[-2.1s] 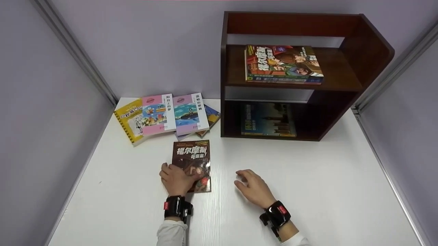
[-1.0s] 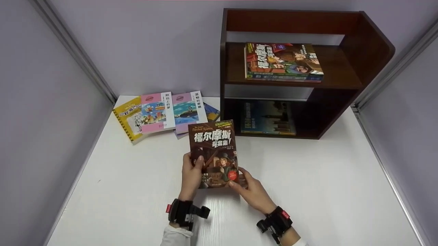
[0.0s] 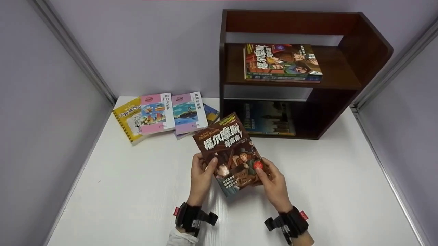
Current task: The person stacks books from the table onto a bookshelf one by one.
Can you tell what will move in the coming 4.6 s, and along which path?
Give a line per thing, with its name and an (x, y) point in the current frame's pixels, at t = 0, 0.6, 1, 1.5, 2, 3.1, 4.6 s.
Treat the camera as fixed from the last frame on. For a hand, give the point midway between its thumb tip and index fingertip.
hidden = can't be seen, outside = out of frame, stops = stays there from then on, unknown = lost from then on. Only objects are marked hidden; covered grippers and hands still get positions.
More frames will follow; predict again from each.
brown Sherlock Holmes book: (229, 155) (235, 169) (235, 167) (233, 157) (241, 157) (268, 137) (269, 124)
left hand: (212, 157) (211, 161) (208, 162) (207, 159) (213, 157) (244, 141) (245, 129)
right hand: (256, 164) (263, 163) (268, 158) (264, 166) (268, 171) (290, 148) (291, 134)

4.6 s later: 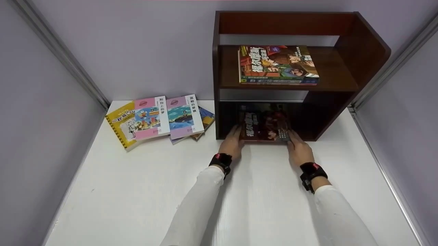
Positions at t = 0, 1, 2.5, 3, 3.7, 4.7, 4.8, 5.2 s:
left hand: (242, 132) (243, 130) (241, 131) (244, 129) (239, 132) (191, 132) stops
right hand: (288, 136) (287, 132) (286, 133) (287, 133) (291, 133) (272, 162) (269, 164) (264, 167)

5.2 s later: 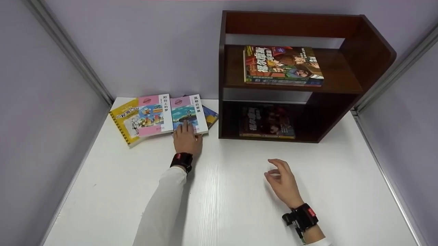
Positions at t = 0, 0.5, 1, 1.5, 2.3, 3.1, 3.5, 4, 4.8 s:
pink book with blue sea cover: (189, 115) (190, 122) (192, 128) (193, 138) (237, 160) (254, 173) (255, 170) (248, 180) (242, 189)
left hand: (194, 128) (194, 136) (191, 146) (186, 156) (229, 174) (251, 189) (251, 192) (233, 165) (232, 175)
right hand: (266, 167) (264, 168) (261, 171) (259, 174) (259, 172) (264, 174) (267, 173) (262, 179) (253, 187)

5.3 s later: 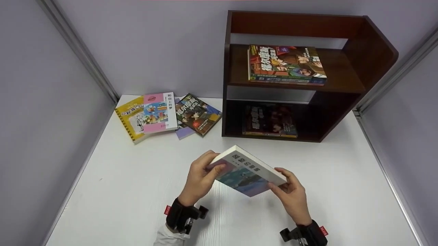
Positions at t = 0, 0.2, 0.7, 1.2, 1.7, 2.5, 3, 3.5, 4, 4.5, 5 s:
pink book with blue sea cover: (245, 174) (246, 170) (248, 167) (252, 162) (259, 157) (280, 119) (291, 83) (290, 70) stops
left hand: (226, 163) (223, 159) (217, 155) (222, 156) (228, 156) (244, 125) (253, 88) (256, 74) (256, 73) (253, 75) (253, 76)
right hand: (271, 177) (274, 174) (281, 173) (278, 172) (285, 167) (312, 131) (322, 92) (319, 75) (321, 78) (326, 80) (326, 81)

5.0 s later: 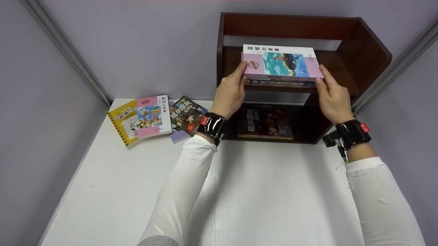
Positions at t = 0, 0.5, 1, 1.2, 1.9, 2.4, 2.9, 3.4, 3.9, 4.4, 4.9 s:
left hand: (245, 68) (245, 69) (246, 68) (246, 68) (239, 80) (237, 100) (206, 128) (173, 130) (170, 128) (172, 132) (172, 136)
right hand: (319, 71) (320, 71) (320, 71) (320, 71) (320, 82) (308, 102) (272, 144) (261, 163) (263, 166) stops

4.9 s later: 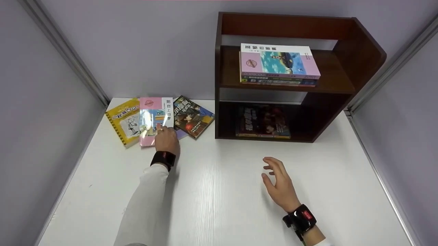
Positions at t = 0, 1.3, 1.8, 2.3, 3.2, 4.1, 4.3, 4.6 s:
pink book with colorful cartoon cover: (157, 122) (173, 127) (195, 149) (222, 152) (246, 172) (250, 178) (245, 183) (244, 190)
left hand: (170, 135) (170, 140) (188, 157) (219, 165) (255, 193) (237, 172) (232, 167) (233, 173)
right hand: (261, 167) (264, 169) (263, 171) (257, 171) (263, 167) (264, 174) (260, 180) (257, 186)

